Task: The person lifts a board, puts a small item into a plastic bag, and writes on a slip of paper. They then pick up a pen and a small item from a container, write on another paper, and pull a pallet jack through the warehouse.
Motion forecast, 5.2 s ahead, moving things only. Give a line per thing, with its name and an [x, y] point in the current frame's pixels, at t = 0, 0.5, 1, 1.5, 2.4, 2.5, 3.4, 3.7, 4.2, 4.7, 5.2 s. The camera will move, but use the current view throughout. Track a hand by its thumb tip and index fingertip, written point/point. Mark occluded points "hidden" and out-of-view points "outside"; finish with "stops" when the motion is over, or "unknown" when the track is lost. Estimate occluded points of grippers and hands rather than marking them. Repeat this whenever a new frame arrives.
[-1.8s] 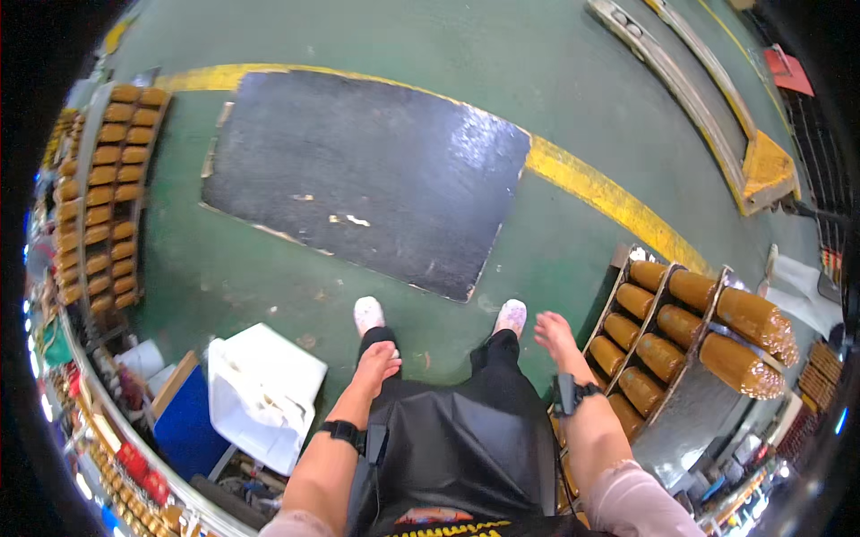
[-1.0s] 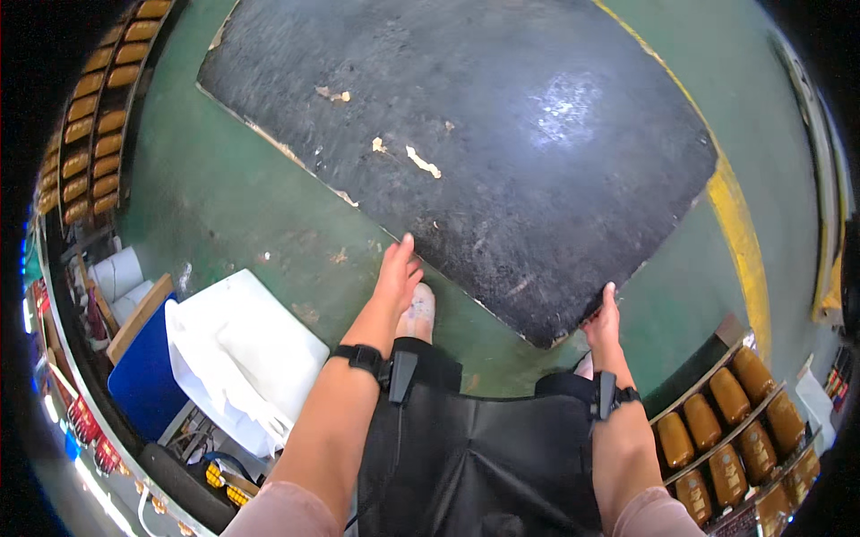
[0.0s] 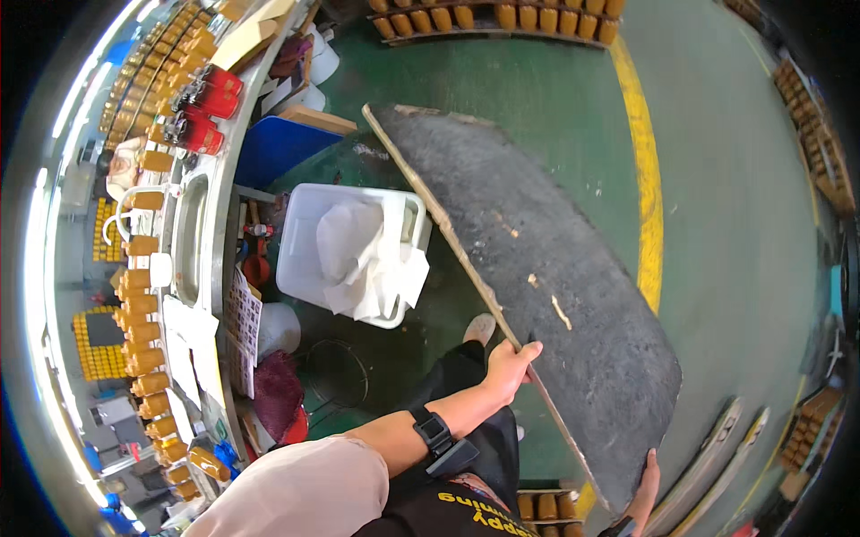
large black plywood board: [554, 279] [487, 96] [439, 92] [407, 161] hidden hidden hidden hidden hidden hidden hidden
left hand: [536, 345]/[533, 348] [498, 153]/[499, 169] [427, 114]/[429, 123] [414, 188]/[417, 194] unknown
right hand: [660, 451]/[643, 451] [710, 183]/[704, 212] [574, 142]/[583, 151] [548, 187]/[553, 190] unknown

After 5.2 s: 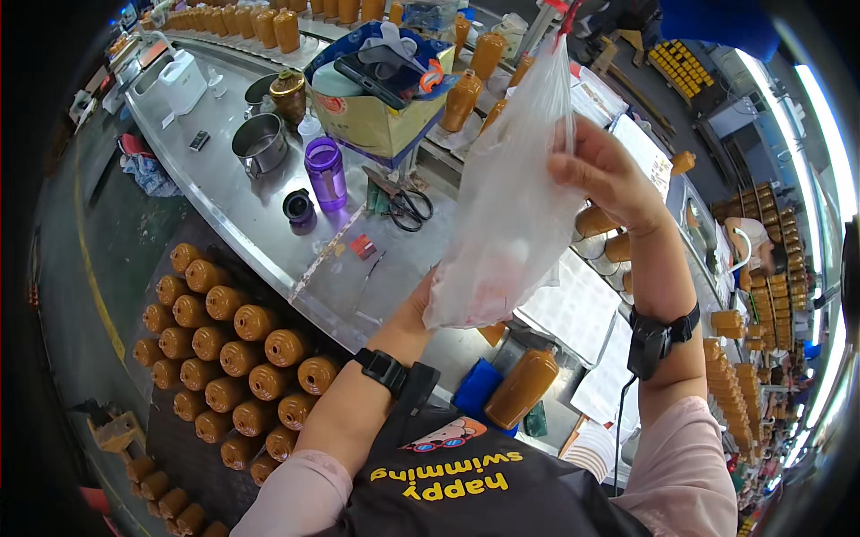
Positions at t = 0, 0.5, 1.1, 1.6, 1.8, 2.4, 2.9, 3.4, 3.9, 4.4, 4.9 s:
translucent white plastic bag: [508, 215] [494, 214] [430, 241] [401, 203] [418, 184] [458, 226] [426, 235] [427, 259] [402, 283] [432, 227] hidden
white paper slip with writing: hidden hidden hidden hidden hidden hidden hidden hidden hidden [476, 151] [539, 239]
left hand: [457, 233]/[505, 241] [456, 254]/[496, 257] [423, 250]/[454, 243] [419, 249]/[435, 230] [424, 232]/[453, 222] [428, 239]/[459, 225] [429, 260]/[449, 222] [422, 241]/[453, 232] [409, 242]/[443, 234] [405, 213]/[459, 219] [377, 208]/[386, 208]
right hand: [556, 152]/[537, 138] [545, 180]/[557, 113] [424, 223]/[411, 172] [391, 232]/[449, 152] [411, 265]/[454, 172] [480, 233]/[477, 233] [442, 265]/[434, 243] [452, 273]/[421, 250] [431, 287]/[423, 275] [524, 152]/[523, 157] [581, 198]/[581, 189]

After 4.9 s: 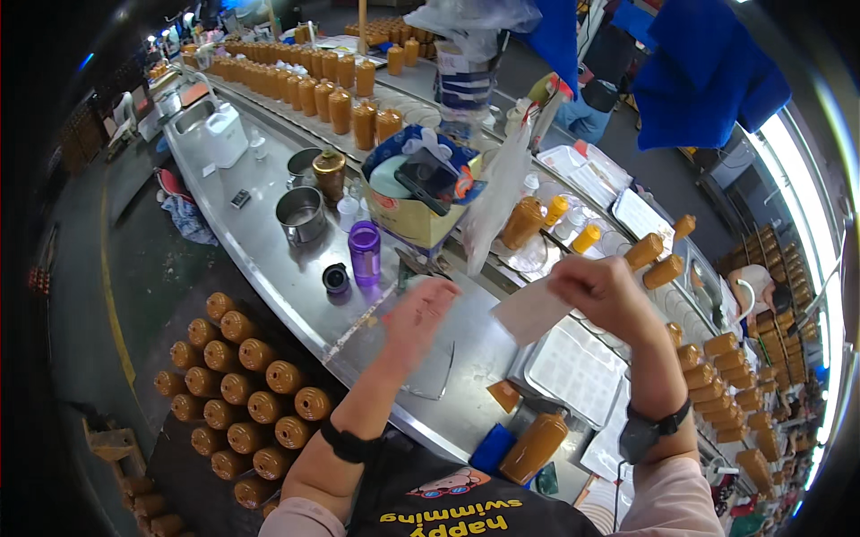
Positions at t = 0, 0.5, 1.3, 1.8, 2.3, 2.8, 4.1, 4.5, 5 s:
white paper slip with writing: [532, 310] [345, 351] [339, 132] [334, 143] [229, 415] [219, 515] outside outside outside
left hand: [434, 290]/[437, 290] [324, 363]/[328, 365] [316, 131]/[331, 130] [312, 143]/[327, 143] [220, 416]/[234, 412] [224, 524]/[229, 518] outside outside outside
right hand: [555, 286]/[556, 280] [388, 223]/[379, 178] [386, 149]/[377, 113] [344, 15]/outside unknown

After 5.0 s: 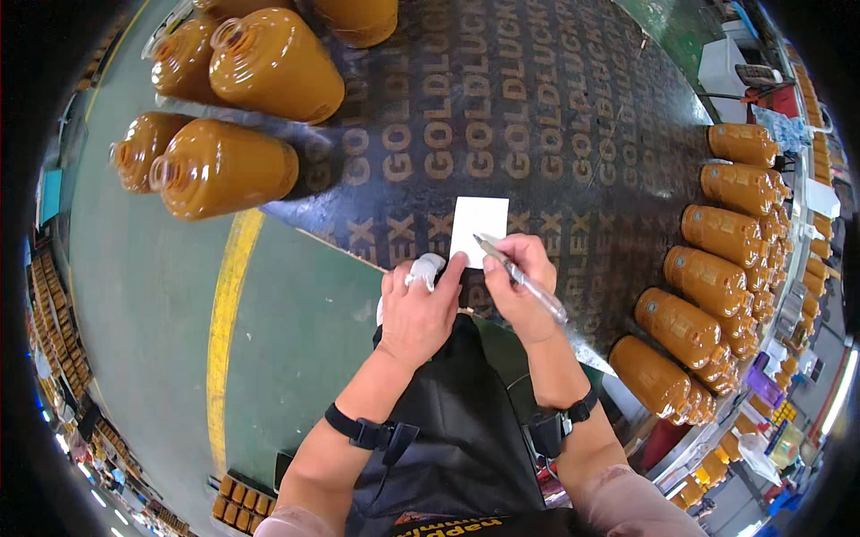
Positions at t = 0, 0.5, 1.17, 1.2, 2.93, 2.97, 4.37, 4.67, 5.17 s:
white paper slip with writing: [480, 230] [487, 213] [483, 218] [483, 218] [483, 222] [483, 222] [502, 224] [521, 239] [504, 233]
clear ballpoint pen: [521, 278] [511, 258] [515, 258] [515, 258] [530, 266] [532, 268] [568, 279] [585, 314] [560, 307]
left hand: [451, 289]/[463, 258] [466, 271]/[472, 238] [464, 275]/[468, 242] [464, 275]/[468, 241] [463, 277]/[470, 244] [463, 278]/[470, 244] [474, 282]/[487, 247] [494, 295]/[493, 278] [492, 318]/[505, 282]
right hand: [489, 260]/[502, 247] [484, 240]/[494, 234] [489, 238]/[499, 233] [490, 237]/[500, 233] [502, 245]/[511, 241] [503, 247]/[512, 243] [553, 258]/[560, 242] [569, 295]/[581, 268] [542, 291]/[550, 269]

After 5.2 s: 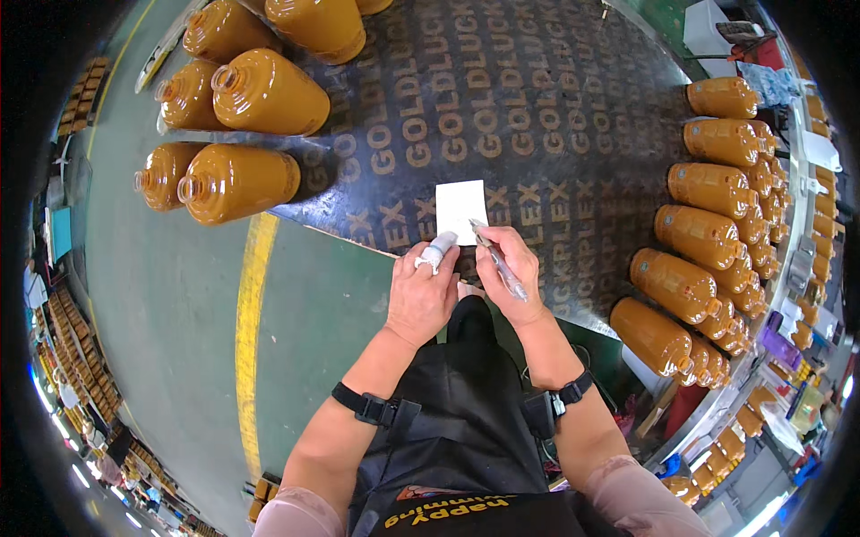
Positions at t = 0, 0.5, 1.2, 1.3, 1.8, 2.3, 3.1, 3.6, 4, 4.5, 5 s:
white paper slip with writing: [461, 212] [457, 211] [486, 190] stops
clear ballpoint pen: [500, 262] [492, 258] [630, 367] [693, 440] hidden hidden hidden hidden hidden hidden hidden
dark green flat pouch: hidden hidden hidden hidden hidden hidden hidden hidden [816, 437] hidden [823, 417]
left hand: [451, 279]/[455, 248] [447, 277]/[452, 247] [517, 311]/[520, 294] [586, 368]/[585, 356] unknown
right hand: [484, 251]/[485, 232] [477, 246]/[478, 228] [608, 351]/[630, 328] [684, 423]/[715, 400] unknown

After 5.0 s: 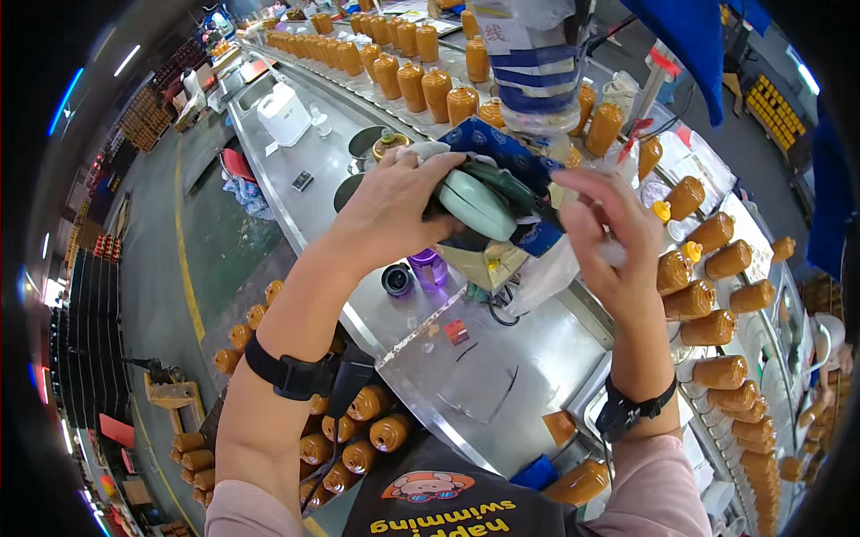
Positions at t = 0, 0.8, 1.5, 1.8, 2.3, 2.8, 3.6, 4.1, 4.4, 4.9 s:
translucent white plastic bag: [544, 278] [589, 231] [590, 317] [572, 338] [564, 346] [566, 335] [565, 323] [552, 316] [538, 317] [524, 359]
clear ballpoint pen: [607, 248] [669, 268] [647, 363] [633, 403] [606, 460] [625, 469] [653, 427] [700, 479] [652, 478] [533, 494]
blank white paper slip: hidden hidden hidden hidden hidden [565, 460] [586, 426] [644, 437] [586, 442] [462, 454]
left hand: [449, 221]/[459, 157] [605, 406]/[608, 395] [512, 415]/[520, 404] [485, 465]/[496, 446] [463, 468]/[474, 450] [475, 461]/[486, 446] [484, 449]/[495, 432] [464, 434]/[477, 415] [443, 432]/[454, 414] [413, 458]/[426, 444]
right hand: [558, 217]/[562, 184] [659, 277]/[674, 257] [591, 422]/[582, 407] [531, 462]/[529, 435] [573, 467]/[579, 459] [594, 479]/[603, 464] [629, 435]/[640, 430] [679, 462]/[674, 461] [622, 462]/[623, 459] [507, 486]/[516, 478]

